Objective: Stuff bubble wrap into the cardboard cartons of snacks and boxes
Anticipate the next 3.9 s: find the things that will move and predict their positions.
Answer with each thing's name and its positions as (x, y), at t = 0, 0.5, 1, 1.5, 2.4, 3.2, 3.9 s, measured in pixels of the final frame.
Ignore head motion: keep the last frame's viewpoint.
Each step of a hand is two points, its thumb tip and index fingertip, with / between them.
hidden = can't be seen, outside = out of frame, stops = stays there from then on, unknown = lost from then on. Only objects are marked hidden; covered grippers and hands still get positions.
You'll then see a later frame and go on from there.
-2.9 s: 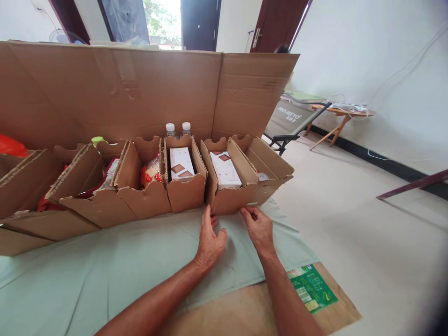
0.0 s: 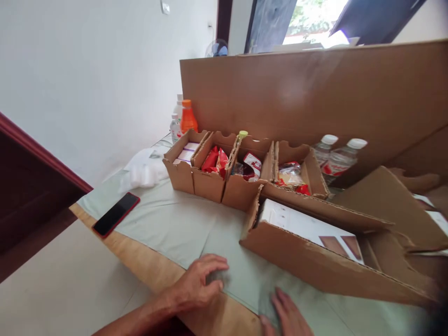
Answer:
bubble wrap piece: hidden (149, 170) (144, 198) (199, 271) (242, 289) (242, 289) (253, 305)
left hand: (215, 278)/(228, 262) (152, 183)/(153, 176) (127, 193)/(135, 190) (164, 238)/(169, 240) (220, 277)/(231, 268) (221, 298)/(238, 288) (190, 247)/(197, 247)

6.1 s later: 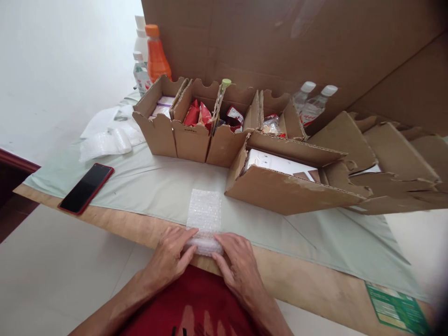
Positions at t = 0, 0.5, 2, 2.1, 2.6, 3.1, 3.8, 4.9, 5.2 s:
cardboard carton with white box: (290, 175) (290, 175) (290, 175) (290, 175) (290, 175) (290, 175) (290, 175) (229, 182) (325, 225)
bubble wrap piece: (204, 224) (206, 233) (382, 176) (385, 180) (341, 180) (330, 182) (333, 187) (281, 198) (368, 263)
left hand: (192, 244)/(199, 232) (192, 242)/(200, 230) (217, 229)/(223, 220) (218, 231)/(226, 223) (218, 232)/(227, 225) (218, 231)/(227, 225) (238, 201)/(228, 171) (197, 206)/(187, 186) (268, 214)/(263, 186)
right hand: (218, 252)/(212, 240) (221, 254)/(215, 240) (431, 180)/(427, 175) (400, 178)/(410, 170) (343, 179)/(336, 169) (327, 181)/(326, 188) (349, 217)/(349, 197) (274, 228)/(290, 200) (338, 286)/(349, 274)

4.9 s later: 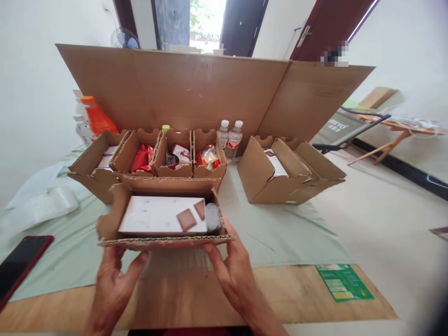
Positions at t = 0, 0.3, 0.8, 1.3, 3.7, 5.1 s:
cardboard carton with white box: (167, 217) (253, 229) (267, 226) (257, 198) (242, 154) (242, 154)
cardboard carton with cracker bag: (209, 157) (209, 157) (209, 157) (209, 157) (252, 237) (234, 196)
bubble wrap piece: (213, 217) (288, 250) (286, 254) (262, 223) hidden hidden
left hand: (143, 250)/(133, 231) (214, 233)/(207, 207) (247, 260)/(230, 221) (238, 238)/(232, 215) (204, 267)/(200, 234) (162, 242)/(163, 219)
right hand: (212, 248)/(220, 217) (276, 281)/(284, 264) (281, 268)/(279, 255) (267, 232)/(266, 231) (273, 277)/(273, 269) unknown

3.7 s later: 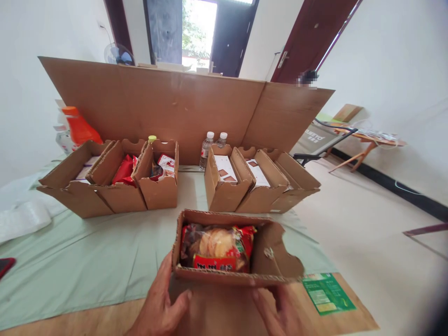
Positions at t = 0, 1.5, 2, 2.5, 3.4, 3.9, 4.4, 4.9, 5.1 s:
cardboard carton with cracker bag: (231, 248) (217, 205) stops
bubble wrap piece: hidden outside outside (8, 246) (154, 277) (181, 281) (185, 275) (182, 273) (175, 275)
left hand: (184, 283)/(181, 247) (141, 257)/(144, 232) (32, 216)/(27, 216) (73, 262)/(74, 262) (136, 274)/(141, 264) (130, 262)/(131, 263) (145, 272)/(155, 252) (151, 293)/(157, 266) (173, 291)/(179, 265)

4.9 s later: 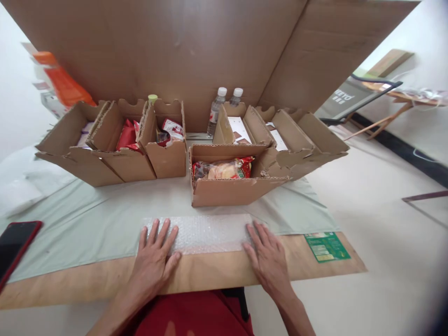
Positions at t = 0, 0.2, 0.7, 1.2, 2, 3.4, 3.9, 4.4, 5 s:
bubble wrap piece: (202, 234) (196, 236) (195, 234) (199, 241) (158, 229) (156, 234) stops
left hand: (172, 248)/(175, 228) (192, 248)/(196, 228) (131, 241)/(127, 230) (139, 234)/(142, 233) (147, 277)/(158, 248) (156, 261)/(162, 251) (156, 264)/(161, 252) (160, 255)/(163, 242) (147, 244)/(150, 235)
right hand: (247, 241)/(246, 225) (238, 236)/(236, 224) (225, 229)/(220, 217) (246, 231)/(243, 230) (194, 246)/(184, 243) (185, 252)/(176, 248) (183, 256)/(172, 253) (185, 252)/(176, 246) (180, 242)/(175, 231)

